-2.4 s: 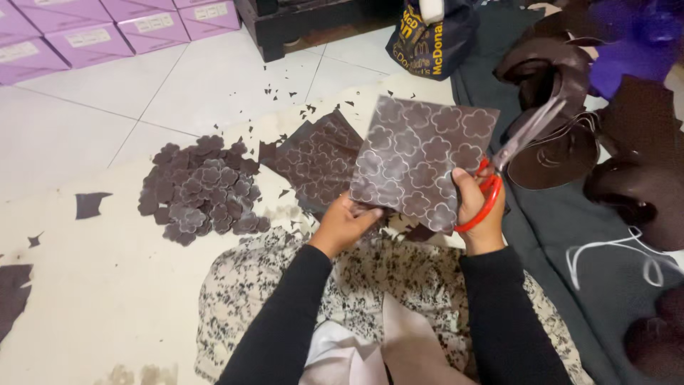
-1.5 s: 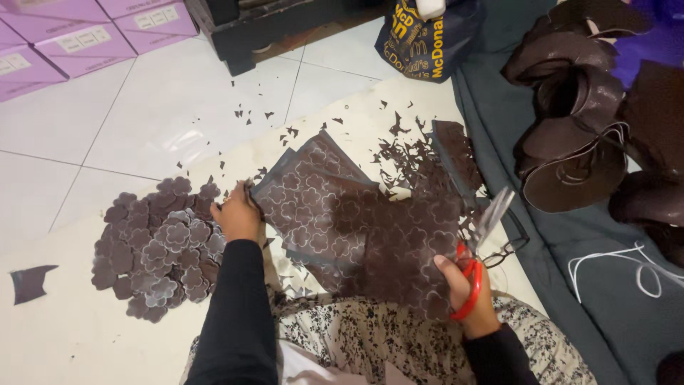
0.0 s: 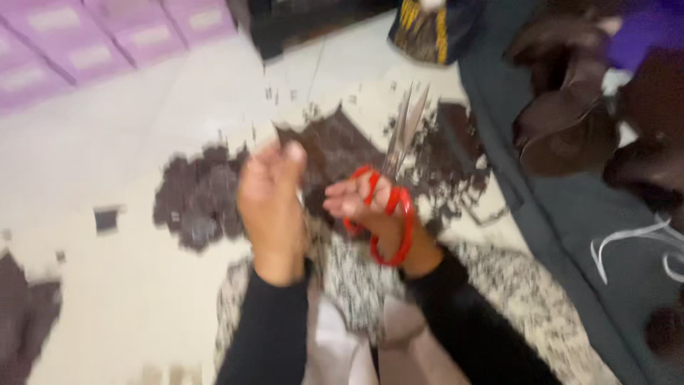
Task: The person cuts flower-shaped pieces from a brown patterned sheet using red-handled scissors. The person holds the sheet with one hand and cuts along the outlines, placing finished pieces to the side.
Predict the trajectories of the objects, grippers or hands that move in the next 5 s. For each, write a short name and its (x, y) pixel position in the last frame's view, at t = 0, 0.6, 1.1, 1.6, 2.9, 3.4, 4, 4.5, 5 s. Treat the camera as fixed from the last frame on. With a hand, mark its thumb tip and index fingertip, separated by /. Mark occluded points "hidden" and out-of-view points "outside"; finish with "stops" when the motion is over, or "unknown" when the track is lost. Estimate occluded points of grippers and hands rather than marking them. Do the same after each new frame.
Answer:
red-handled scissors: (389, 178) (354, 360) (441, 213) (379, 168) (338, 194) (349, 195) (399, 200) (416, 197) (402, 198)
small brown flower piece: (286, 139) (249, 202) (306, 137) (324, 133) (299, 148) (318, 149) (392, 163) (420, 169) (386, 158)
left hand: (292, 153)/(280, 144) (244, 208)/(246, 199) (307, 153)/(302, 135) (324, 139)/(326, 135) (306, 156)/(305, 153) (319, 159)/(319, 159) (378, 168)/(375, 162) (399, 162)/(390, 163) (370, 157)/(366, 155)
right hand: (347, 204)/(362, 194) (359, 373)/(347, 357) (422, 241)/(440, 235) (355, 193)/(359, 189) (326, 208)/(337, 221) (339, 213)/(345, 222) (392, 214)/(388, 222) (409, 203)/(403, 223) (390, 202)/(397, 224)

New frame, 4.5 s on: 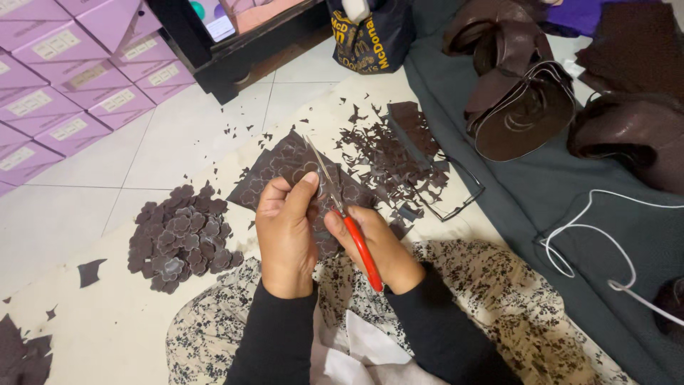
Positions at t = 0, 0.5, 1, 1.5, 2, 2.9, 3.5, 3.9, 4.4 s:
red-handled scissors: (341, 207) (327, 211) (308, 212) stops
small brown flower piece: (305, 180) (284, 178) (269, 184) (263, 192) (254, 189) stops
left hand: (309, 177)/(302, 180) (284, 178)/(282, 177) (270, 183)/(269, 182) (262, 189)/(263, 187) (256, 187)/(257, 183) (266, 184)/(255, 175) stops
right hand: (329, 215)/(337, 236) (311, 218)/(332, 238) (294, 218)/(313, 237) (294, 227)/(310, 240) (288, 227)/(311, 241) (289, 223)/(302, 236) (287, 224)/(306, 236) (288, 223)/(310, 236) (290, 222)/(316, 238)

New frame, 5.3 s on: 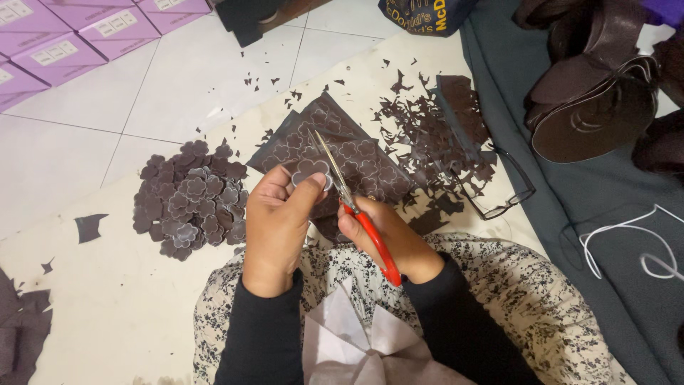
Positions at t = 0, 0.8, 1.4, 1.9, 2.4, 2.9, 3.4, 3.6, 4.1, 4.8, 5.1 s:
small brown flower piece: (311, 175) (307, 176) (314, 169) (307, 165) (305, 167) (304, 171) (299, 171) (297, 171) (308, 171) (316, 164) (299, 160)
left hand: (318, 177)/(318, 163) (313, 177)/(316, 168) (317, 169)/(319, 171) (311, 166)/(312, 167) (310, 170)/(309, 165) (310, 171)/(307, 179) (307, 174)/(311, 174) (305, 174)/(309, 174) (313, 173)/(317, 172) (320, 165)/(322, 167) (302, 163)/(300, 160)
right hand: (338, 220)/(345, 228) (338, 220)/(354, 233) (343, 217)/(352, 226) (341, 214)/(362, 230) (337, 217)/(357, 231) (338, 226)/(354, 234) (341, 225)/(367, 238) (338, 225)/(368, 238) (337, 221)/(352, 231) (336, 210)/(338, 219) (338, 209)/(347, 229)

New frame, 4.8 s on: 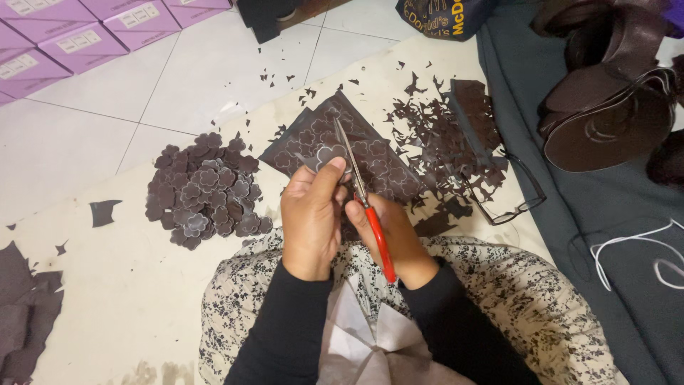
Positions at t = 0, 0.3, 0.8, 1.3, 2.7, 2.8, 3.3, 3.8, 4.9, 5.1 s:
small brown flower piece: (332, 159) (316, 155) (322, 165) (321, 164) (321, 167) (320, 166) (322, 162) (317, 160) (334, 164) (335, 164)
left hand: (336, 161)/(337, 163) (318, 158)/(317, 155) (325, 163)/(328, 170) (325, 166)/(326, 175) (327, 169)/(331, 170) (326, 166)/(330, 166) (329, 168)/(330, 163) (323, 167)/(316, 151) (334, 171)/(329, 176) (335, 171)/(331, 175)
right hand: (349, 206)/(350, 216) (351, 206)/(358, 226) (347, 219)/(353, 228) (347, 215)/(361, 229) (349, 218)/(365, 231) (351, 220)/(362, 231) (350, 220)/(360, 229) (349, 221)/(361, 230) (350, 209)/(360, 224) (354, 209)/(346, 210)

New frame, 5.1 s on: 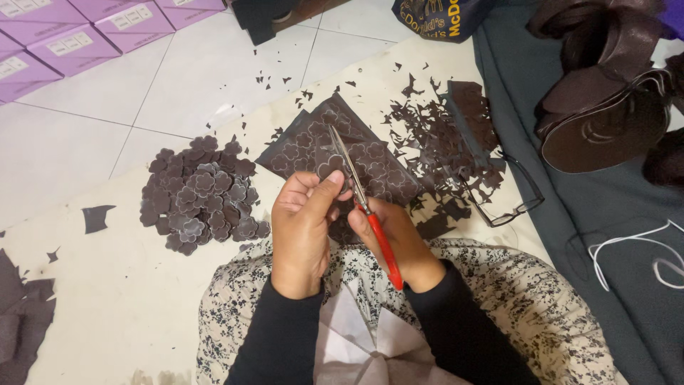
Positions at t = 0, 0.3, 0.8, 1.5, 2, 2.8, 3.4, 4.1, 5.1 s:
red-handled scissors: (363, 204) (362, 206) (360, 208) (357, 217) (359, 217) (356, 218) (355, 218) (361, 213) (361, 213)
small brown flower piece: (332, 170) (322, 170) (304, 181) (310, 182) (312, 182) (311, 183) (305, 180) (328, 194) (317, 185)
left hand: (333, 177)/(329, 181) (322, 171)/(319, 167) (309, 178)/(306, 172) (317, 186)/(306, 166) (320, 183)/(318, 172) (319, 186)/(313, 175) (314, 189)/(291, 164) (330, 189)/(327, 185) (322, 177)/(326, 176)
right hand: (352, 216)/(345, 216) (349, 215)/(359, 234) (352, 231)/(357, 232) (348, 239)/(358, 244) (349, 240)/(361, 246) (347, 245)/(358, 244) (349, 242)/(360, 248) (350, 232)/(357, 237) (352, 231)/(367, 245)

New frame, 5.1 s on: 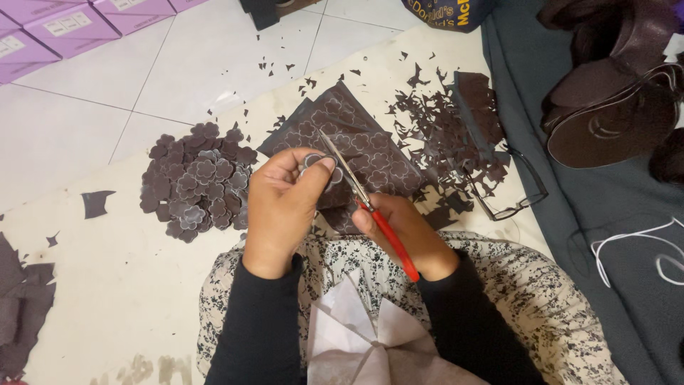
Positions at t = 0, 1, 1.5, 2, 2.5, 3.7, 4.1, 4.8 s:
red-handled scissors: (366, 200) (404, 183) (409, 193) (409, 197) (400, 196) (449, 119) (394, 147) (334, 204)
brown sheet with flower outlines: (366, 166) (366, 166) (366, 166) (356, 176) (364, 174) (301, 113) (221, 74) (206, 92)
left hand: (328, 162)/(332, 161) (315, 170)/(319, 165) (274, 178)/(237, 166) (341, 200)/(317, 178) (338, 189)/(324, 168) (307, 173)/(318, 160) (259, 144)/(273, 119) (266, 151)/(282, 125)
right hand: (357, 218)/(371, 233) (391, 197)/(400, 215) (396, 205)/(404, 219) (395, 209)/(412, 221) (388, 208)/(405, 217) (381, 133)/(402, 126) (357, 181)/(373, 173) (314, 234)/(325, 230)

